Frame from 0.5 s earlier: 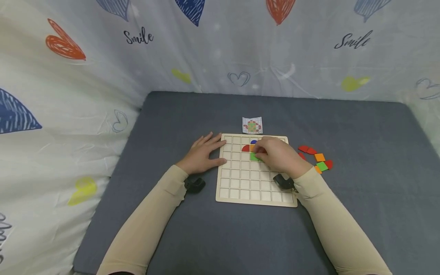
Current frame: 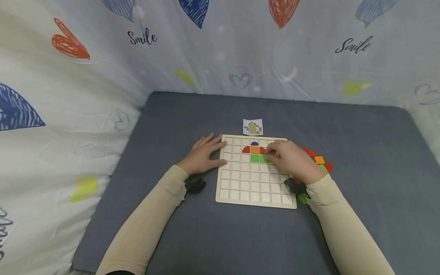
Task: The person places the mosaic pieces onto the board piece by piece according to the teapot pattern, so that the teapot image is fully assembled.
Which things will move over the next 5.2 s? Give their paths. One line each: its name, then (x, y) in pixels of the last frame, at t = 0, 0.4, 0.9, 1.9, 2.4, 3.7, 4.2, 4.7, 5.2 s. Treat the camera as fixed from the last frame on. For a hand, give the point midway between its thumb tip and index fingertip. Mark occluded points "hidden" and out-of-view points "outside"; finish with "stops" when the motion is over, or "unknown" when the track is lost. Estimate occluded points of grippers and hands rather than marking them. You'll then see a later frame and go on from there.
green square tile: hidden (296, 174) (296, 174) (297, 173) (292, 167) (243, 154) (243, 156) stops
right hand: (264, 158) (284, 163) (293, 175) (294, 175) (292, 168) (243, 156) stops

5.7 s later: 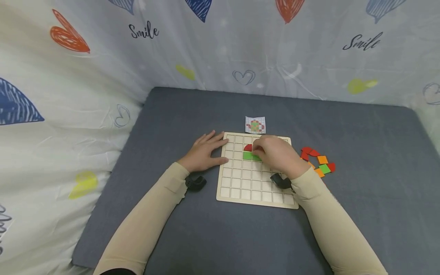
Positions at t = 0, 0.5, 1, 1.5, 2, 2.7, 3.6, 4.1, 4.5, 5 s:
green square tile: (308, 179) (308, 179) (308, 179) (308, 178) (307, 177) (281, 162) (255, 164) stops
right hand: (251, 155) (269, 155) (292, 163) (303, 178) (304, 178) (280, 164) (253, 166) (253, 165) (254, 166) (267, 160)

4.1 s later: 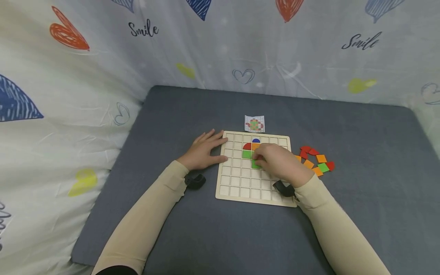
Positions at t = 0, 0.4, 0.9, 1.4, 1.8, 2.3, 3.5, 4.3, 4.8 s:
orange square tile: (298, 158) (298, 158) (297, 159) (297, 159) (296, 159) (296, 159) (269, 162) (265, 165) (265, 165)
right hand: (253, 164) (253, 164) (267, 159) (288, 155) (294, 159) (294, 159) (268, 162) (263, 166) (283, 159)

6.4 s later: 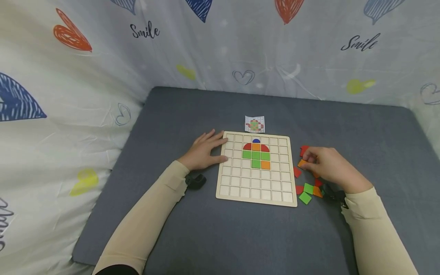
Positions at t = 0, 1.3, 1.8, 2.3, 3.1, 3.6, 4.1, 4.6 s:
orange square tile: (302, 163) (260, 158) (246, 161) stops
right hand: (301, 165) (259, 159) (244, 162) (244, 164) (247, 165) (258, 161) (277, 159) (292, 162)

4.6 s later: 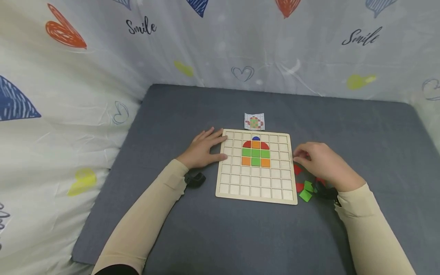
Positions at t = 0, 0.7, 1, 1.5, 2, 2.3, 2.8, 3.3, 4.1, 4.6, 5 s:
green square tile: (324, 165) (324, 165) (324, 165) (322, 163) (319, 163) (312, 160) (288, 162) (271, 168) (266, 172) stops
right hand: (292, 160) (311, 156) (318, 159) (324, 166) (318, 164) (310, 161) (290, 164) (273, 169) (266, 174) (273, 172) (293, 162)

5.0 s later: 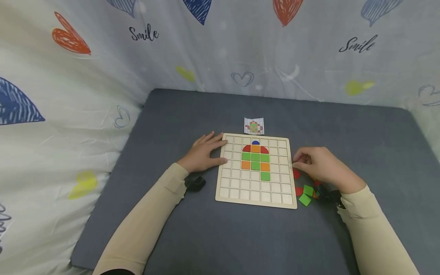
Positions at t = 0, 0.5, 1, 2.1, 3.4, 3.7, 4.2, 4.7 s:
orange square tile: (319, 158) (319, 158) (318, 158) (291, 163) (256, 174) stops
right hand: (292, 166) (313, 158) (319, 160) (291, 165) (254, 175) (254, 176) (253, 177) (263, 172)

